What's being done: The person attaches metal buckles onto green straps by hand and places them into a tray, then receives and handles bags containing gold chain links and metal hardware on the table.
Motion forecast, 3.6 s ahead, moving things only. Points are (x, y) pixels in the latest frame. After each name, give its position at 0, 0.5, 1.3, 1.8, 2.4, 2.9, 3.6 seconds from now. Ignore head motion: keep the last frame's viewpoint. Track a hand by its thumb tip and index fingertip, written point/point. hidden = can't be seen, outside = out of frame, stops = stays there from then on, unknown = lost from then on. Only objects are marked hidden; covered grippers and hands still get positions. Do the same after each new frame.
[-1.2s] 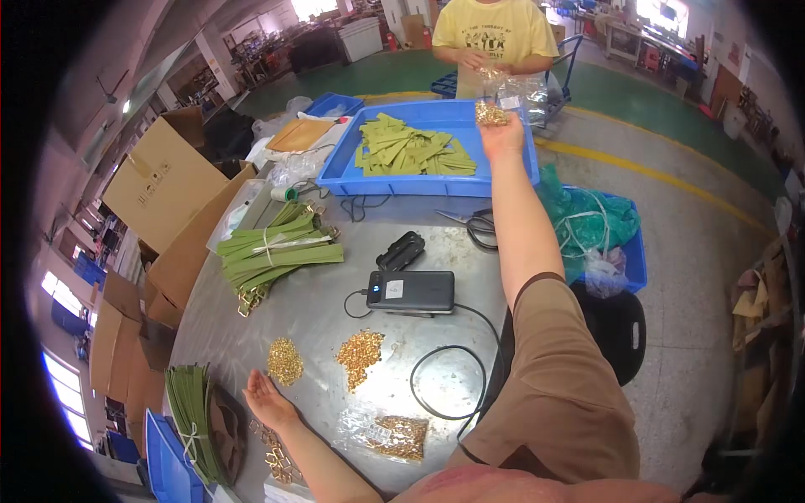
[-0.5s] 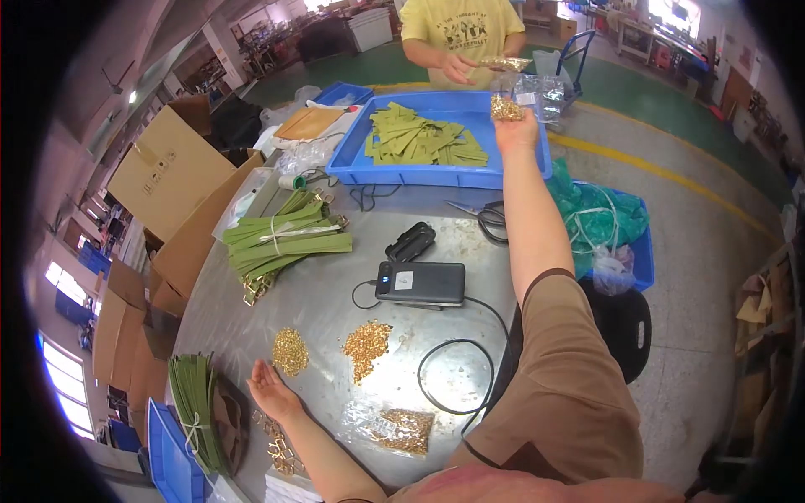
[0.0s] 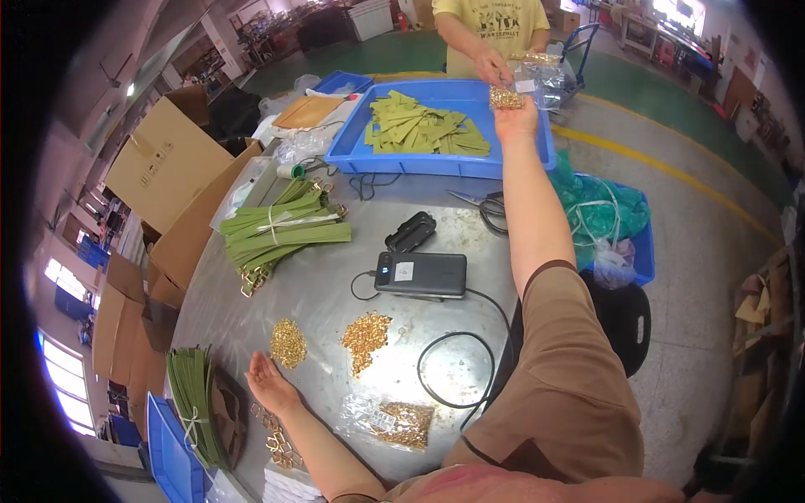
small clear bag of gold hardware: (506, 96) (463, 78) (463, 78) (463, 78) (463, 78) hidden hidden
left hand: (245, 374)/(254, 359) (252, 370)/(257, 355) (257, 365)/(262, 358) (319, 377)/(315, 365) (330, 422)/(322, 412) outside/(313, 499) outside
right hand: (528, 93)/(514, 82) (509, 88)/(500, 87) (561, 337)/(542, 332) (556, 375)/(540, 368) (494, 384)/(481, 377) (457, 478)/(421, 476) (580, 411)/(588, 410)

